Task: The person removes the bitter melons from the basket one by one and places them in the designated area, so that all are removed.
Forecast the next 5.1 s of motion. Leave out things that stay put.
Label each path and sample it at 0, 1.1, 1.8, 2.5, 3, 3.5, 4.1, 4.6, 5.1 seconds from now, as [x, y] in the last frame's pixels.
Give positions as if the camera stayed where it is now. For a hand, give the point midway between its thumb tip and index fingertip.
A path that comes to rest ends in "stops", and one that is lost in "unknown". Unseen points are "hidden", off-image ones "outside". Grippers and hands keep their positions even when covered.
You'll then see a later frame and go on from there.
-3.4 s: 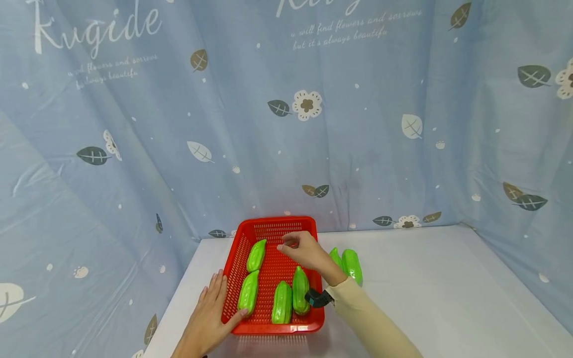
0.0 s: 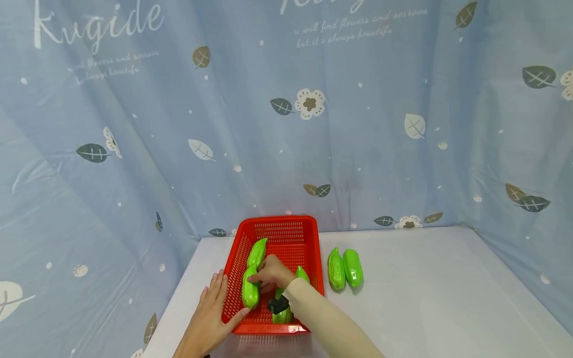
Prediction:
green bitter melon: [251, 287] [261, 272] [282, 261] [308, 256] [327, 253] [349, 248] [362, 249] [369, 252] [373, 257]
right hand: [248, 283] [260, 263] [281, 252] [310, 248] [329, 245] [352, 240] [366, 241] [373, 245] [378, 251]

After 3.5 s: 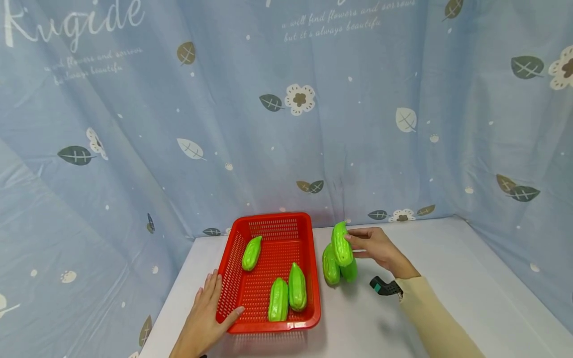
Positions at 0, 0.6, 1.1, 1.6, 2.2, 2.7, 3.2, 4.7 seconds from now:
green bitter melon: [342, 245] [356, 245] [363, 248] [367, 253] [368, 259] [367, 263] stops
right hand: [345, 236] [360, 237] [367, 240] [371, 246] [373, 252] stops

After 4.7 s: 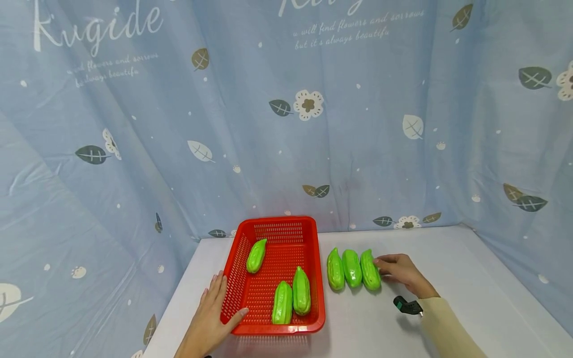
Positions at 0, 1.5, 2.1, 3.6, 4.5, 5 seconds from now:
right hand: [377, 263] [323, 237] [291, 246] [288, 282] stops

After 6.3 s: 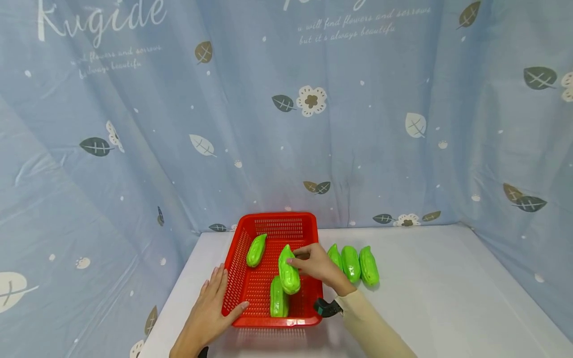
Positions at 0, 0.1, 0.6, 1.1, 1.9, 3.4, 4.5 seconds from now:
green bitter melon: [289, 271] [290, 270] [303, 264] [321, 260] [350, 255] [388, 254] [389, 264]
right hand: [286, 260] [288, 258] [303, 252] [323, 248] [353, 244] [395, 248] [395, 256]

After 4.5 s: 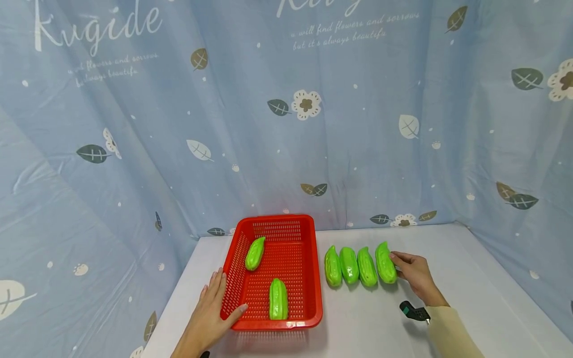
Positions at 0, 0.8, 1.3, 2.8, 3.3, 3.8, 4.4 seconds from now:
right hand: [392, 256] [391, 257] [390, 259] [395, 248] [378, 233] [344, 223] [298, 234]

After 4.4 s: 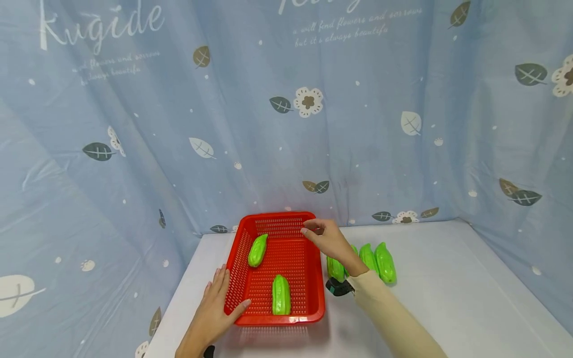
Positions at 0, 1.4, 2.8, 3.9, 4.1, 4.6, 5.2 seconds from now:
green bitter melon: [281, 295] [281, 295] [281, 295] [281, 295] [281, 295] [279, 292] [273, 275]
right hand: [300, 231] [278, 269] [278, 281] [278, 285] [277, 284] [276, 281] [272, 264]

